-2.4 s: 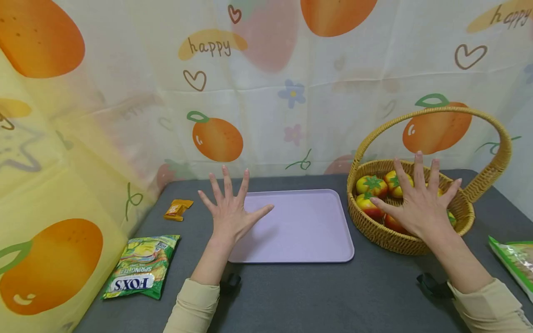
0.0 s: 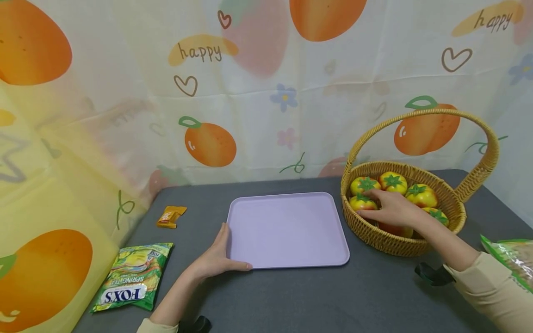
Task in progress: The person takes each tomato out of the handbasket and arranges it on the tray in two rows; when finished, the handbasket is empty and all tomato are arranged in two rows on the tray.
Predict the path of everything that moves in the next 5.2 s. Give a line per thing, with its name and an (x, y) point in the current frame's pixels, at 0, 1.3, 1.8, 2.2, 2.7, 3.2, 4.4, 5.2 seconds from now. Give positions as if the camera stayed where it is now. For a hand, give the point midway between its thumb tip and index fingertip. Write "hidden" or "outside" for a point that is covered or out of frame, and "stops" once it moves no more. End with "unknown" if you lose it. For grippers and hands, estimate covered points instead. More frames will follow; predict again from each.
yellow-red tomato: (363, 206) (361, 195) (329, 201) (311, 204) (293, 203) (276, 205) (248, 203) (247, 204)
right hand: (354, 203) (354, 194) (323, 199) (304, 202) (286, 202) (270, 205) (242, 201) (244, 200)

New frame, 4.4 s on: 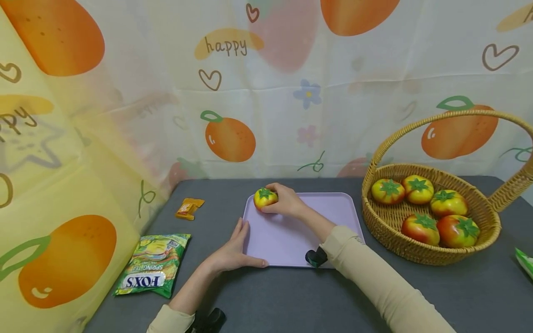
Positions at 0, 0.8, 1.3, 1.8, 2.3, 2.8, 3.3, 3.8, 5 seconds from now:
yellow-red tomato: (421, 230) (421, 230) (421, 230) (421, 230) (421, 230) (421, 230) (420, 226) (417, 224) (394, 200)
right hand: (260, 198) (262, 197) (280, 197) (313, 201) (370, 205) (402, 219) (402, 222) (399, 221) (381, 197)

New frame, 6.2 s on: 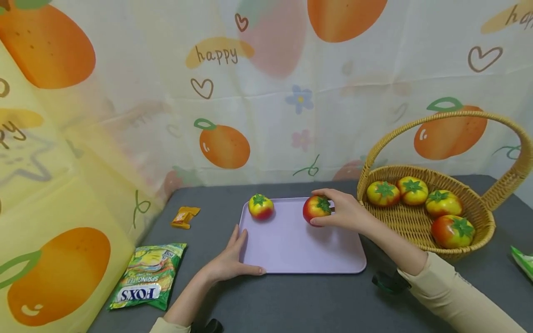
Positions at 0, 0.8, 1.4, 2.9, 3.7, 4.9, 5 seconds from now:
yellow-red tomato: (317, 210) (299, 205) (292, 205) stops
right hand: (307, 206) (289, 202) (283, 201) (294, 196) (364, 196) (374, 185) (373, 186)

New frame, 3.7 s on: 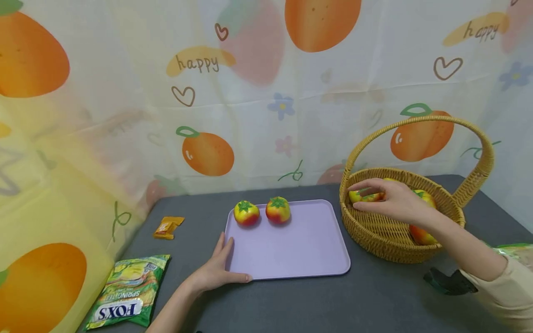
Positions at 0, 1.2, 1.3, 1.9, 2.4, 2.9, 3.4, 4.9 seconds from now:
yellow-red tomato: (363, 195) (362, 195) (363, 195) (363, 195) (362, 195) (363, 193) (368, 194) (311, 217)
right hand: (345, 198) (355, 187) (355, 188) (354, 192) (355, 196) (356, 193) (360, 193) (304, 214)

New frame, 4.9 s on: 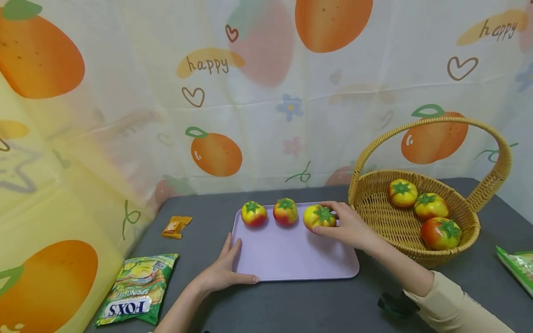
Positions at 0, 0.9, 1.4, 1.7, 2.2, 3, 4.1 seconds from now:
right hand: (312, 216) (311, 207) (312, 205) (311, 205) (311, 206) (364, 204) (391, 187)

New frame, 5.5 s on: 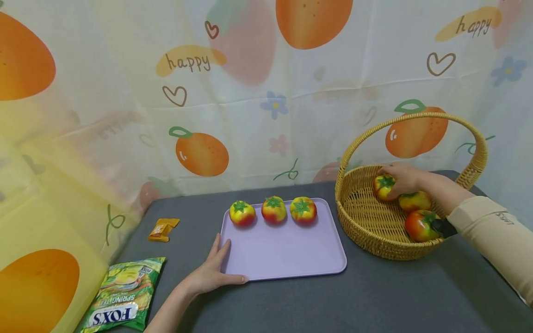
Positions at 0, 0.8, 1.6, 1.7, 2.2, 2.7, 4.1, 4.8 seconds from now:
yellow-red tomato: (385, 187) (378, 187) (371, 197) (368, 199) (334, 218) (295, 235) (244, 252) (243, 252)
right hand: (375, 186) (366, 188) (363, 194) (361, 196) (328, 215) (288, 234) (236, 248) (236, 246)

